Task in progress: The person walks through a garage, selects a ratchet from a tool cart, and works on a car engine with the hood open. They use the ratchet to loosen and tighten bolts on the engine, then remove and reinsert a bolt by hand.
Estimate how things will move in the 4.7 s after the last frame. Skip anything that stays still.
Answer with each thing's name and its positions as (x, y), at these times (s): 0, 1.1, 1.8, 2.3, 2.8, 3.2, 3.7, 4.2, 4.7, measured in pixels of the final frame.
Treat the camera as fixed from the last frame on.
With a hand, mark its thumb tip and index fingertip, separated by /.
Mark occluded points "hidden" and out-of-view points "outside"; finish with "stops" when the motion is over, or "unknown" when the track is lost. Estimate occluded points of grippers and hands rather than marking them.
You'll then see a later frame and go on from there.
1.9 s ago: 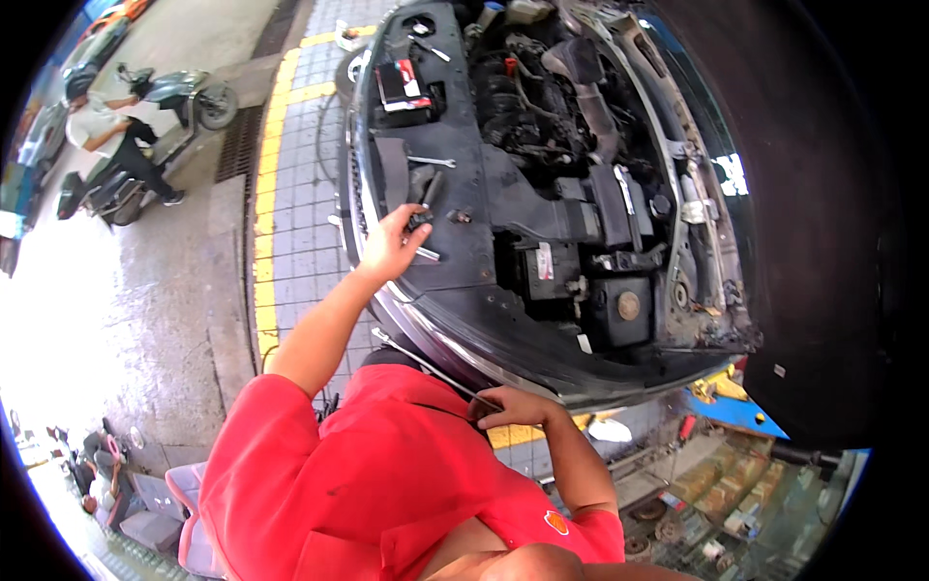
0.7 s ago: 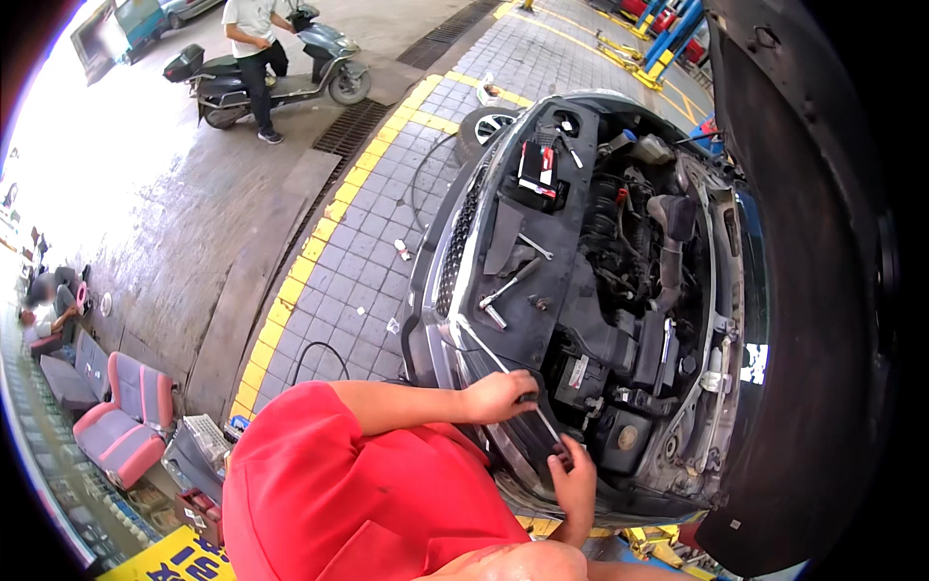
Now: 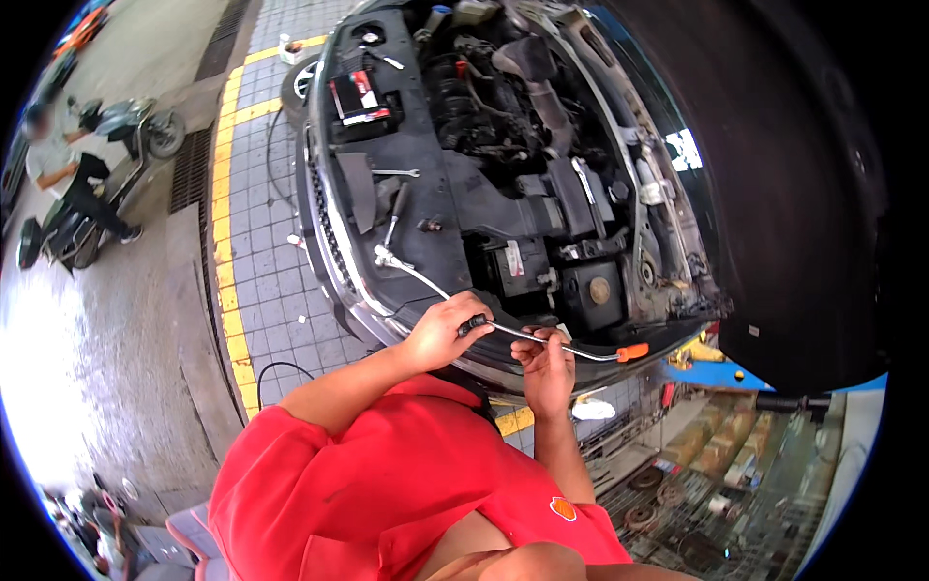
long bent socket wrench with orange handle: (505, 330) (548, 305) (595, 215) (580, 194) (611, 224) (608, 222) (595, 190) (593, 163) (588, 159)
small black engine sensor: (472, 324) (520, 301) hidden hidden (514, 171) hidden hidden hidden hidden
left hand: (489, 328)/(487, 317) (528, 307)/(534, 290) (486, 287)/(493, 275) (488, 286)/(494, 271) (522, 173)/(518, 166) (505, 175)/(498, 161) stops
right hand: (563, 336)/(538, 334) (581, 329)/(555, 336) (625, 232)/(604, 246) (603, 193)/(585, 203) (648, 239)/(626, 246) (647, 232)/(624, 243) (612, 187)/(596, 197) (597, 148)/(580, 158) (580, 144)/(564, 155)

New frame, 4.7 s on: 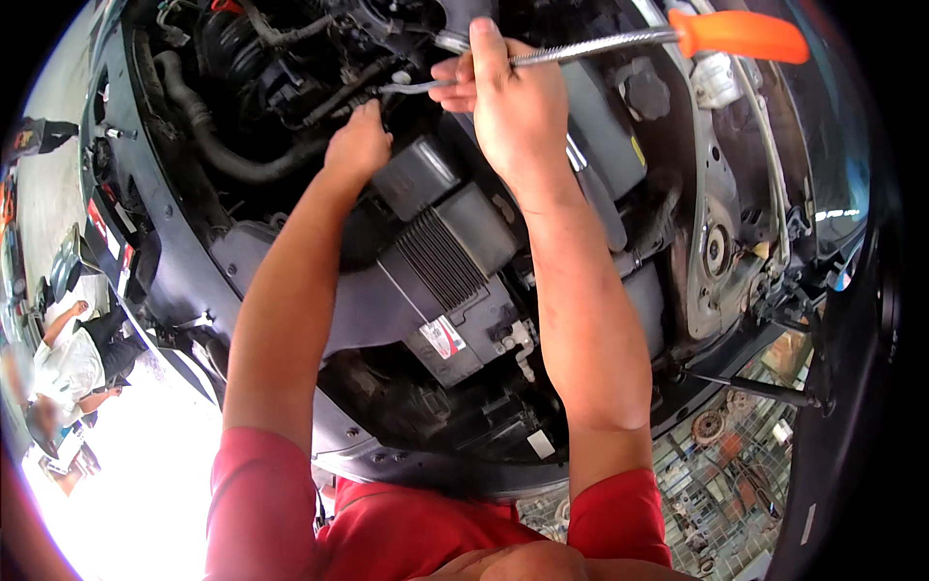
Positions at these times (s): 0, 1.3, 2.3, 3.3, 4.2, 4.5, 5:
long bent socket wrench with orange handle: (530, 60) (464, 106) (521, 96) (541, 136) (463, 528) (512, 473) (483, 409)
small black engine sensor: hidden hidden hidden (377, 111) (243, 419) (231, 501) (266, 524)
left hand: (387, 136)/(373, 105) (394, 144)/(388, 121) (387, 143)/(376, 112) (393, 130)/(386, 107) (223, 470)/(232, 461) (208, 498)/(209, 488) (242, 521)/(252, 517)
right hand: (483, 27)/(452, 76) (419, 68)/(395, 89) (464, 47)/(440, 81) (663, 104)/(607, 157) (603, 561)/(567, 566) (612, 494)/(581, 503) (523, 419)/(490, 423)

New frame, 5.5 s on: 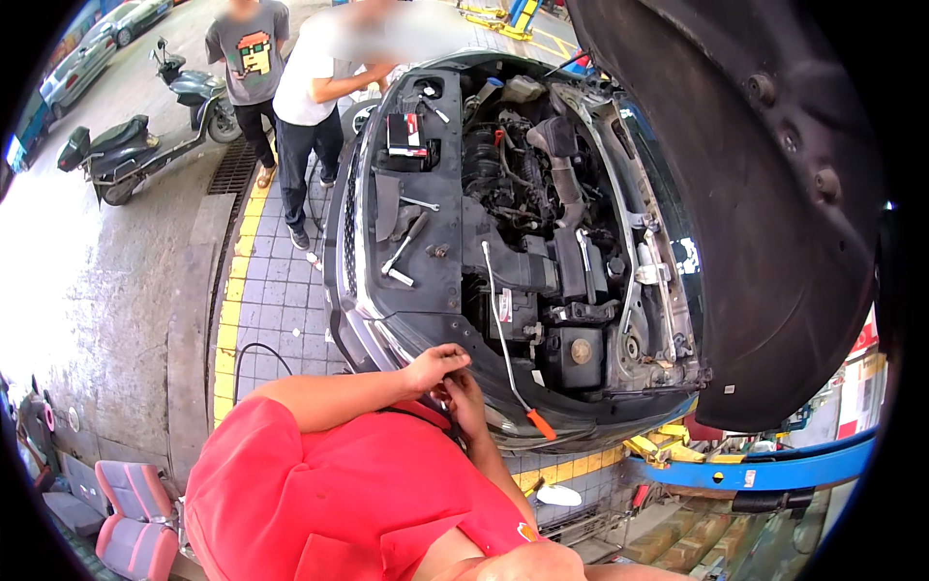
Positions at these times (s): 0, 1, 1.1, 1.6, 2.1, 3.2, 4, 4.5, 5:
small black engine sensor: (414, 313) (505, 374) (501, 378) (481, 386) (478, 389) (513, 365) (483, 381) (455, 331) (510, 193)
left hand: (467, 355)/(468, 362) (469, 356)/(473, 353) (470, 356)/(474, 355) (471, 377)/(476, 368) (473, 382)/(479, 373) (506, 358)/(506, 364) (482, 369)/(482, 379) (461, 341)/(464, 337) (514, 198)/(516, 193)
right hand: (448, 379)/(447, 365) (506, 380)/(504, 366) (503, 384)/(501, 367) (491, 390)/(487, 378) (476, 395)/(488, 384) (510, 370)/(518, 364) (478, 380)/(487, 374) (515, 342)/(510, 338) (546, 232)/(539, 231)

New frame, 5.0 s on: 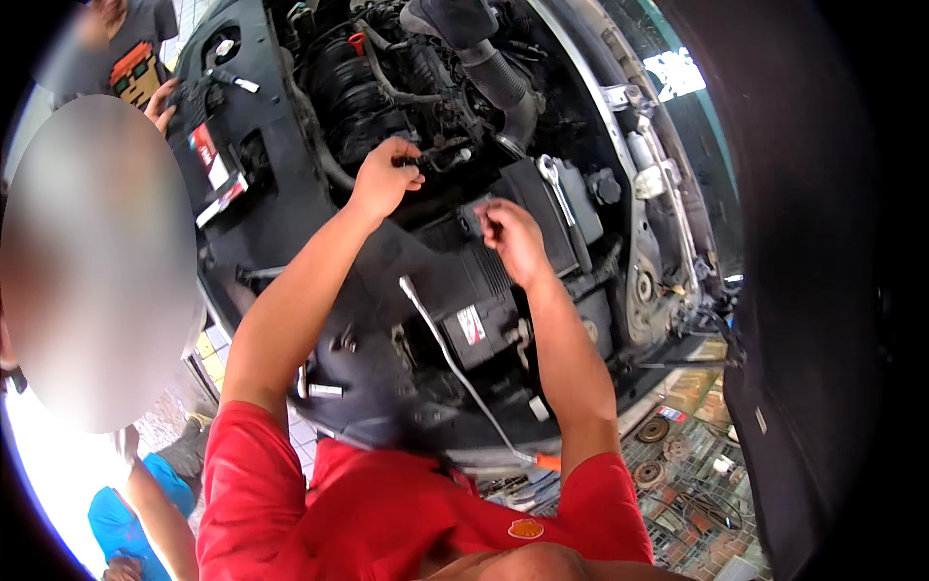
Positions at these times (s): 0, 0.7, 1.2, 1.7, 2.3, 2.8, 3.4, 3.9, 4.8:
left hand: (415, 169)/(417, 153) (406, 127)/(410, 124) (411, 127)/(410, 125) (421, 117)/(417, 119) (402, 132)/(396, 126) (398, 135)/(397, 125) (410, 134)/(408, 124) (413, 127)/(418, 124) (414, 123)/(416, 121)
right hand: (491, 210)/(481, 212) (447, 141)/(454, 140) (444, 142)/(451, 132) unknown

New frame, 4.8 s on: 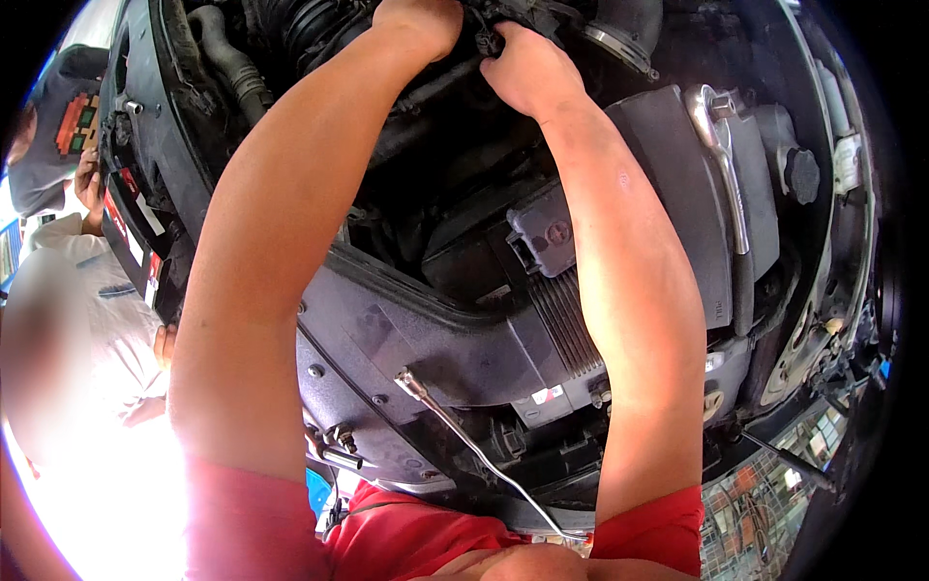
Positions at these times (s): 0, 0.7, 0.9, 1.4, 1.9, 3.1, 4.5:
left hand: (426, 30)/(431, 25) (427, 31)/(431, 26) (419, 37)/(430, 27) (355, 96)/(361, 51) (397, 532)/(366, 525) outside (460, 521)/(466, 506)
right hand: (494, 63)/(502, 33) (489, 64)/(499, 33) (494, 63)/(503, 33) (507, 61)/(506, 34) (459, 473)/(445, 438) outside (536, 580)/(532, 569)

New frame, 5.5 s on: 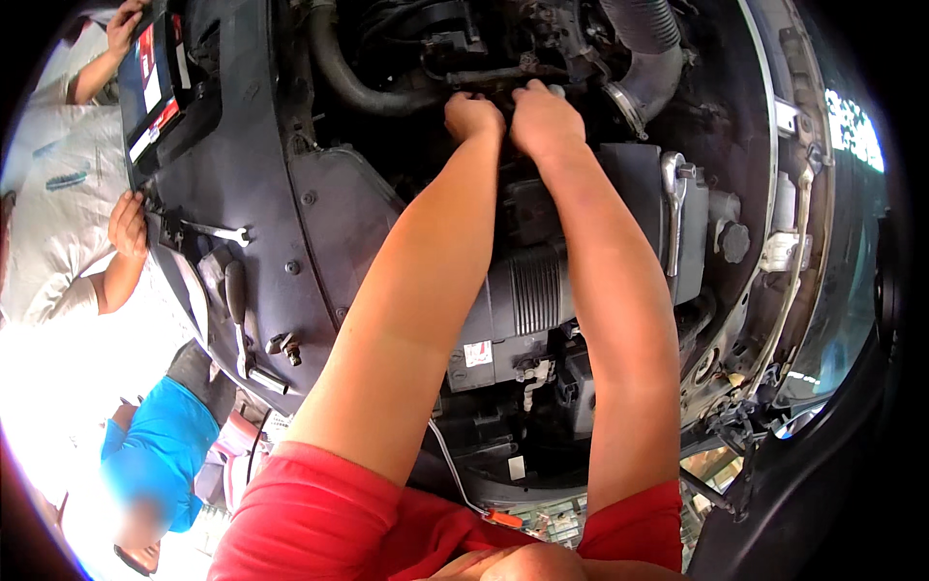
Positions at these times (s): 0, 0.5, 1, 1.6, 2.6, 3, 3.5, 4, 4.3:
left hand: (481, 98)/(473, 99) (489, 98)/(485, 93) (492, 88)/(494, 83) (498, 85)/(500, 86) (509, 75)/(504, 75) (509, 81)/(505, 79) (493, 87)/(502, 77) (516, 88)/(526, 84) (498, 88)/(510, 83)
right hand: (525, 111)/(520, 101) (520, 109)/(527, 97) (519, 106)/(529, 95) (520, 113)/(528, 99) (515, 84)/(514, 80) (518, 89)/(516, 83) (499, 83)/(499, 83) (508, 93)/(501, 66) (520, 93)/(520, 74)

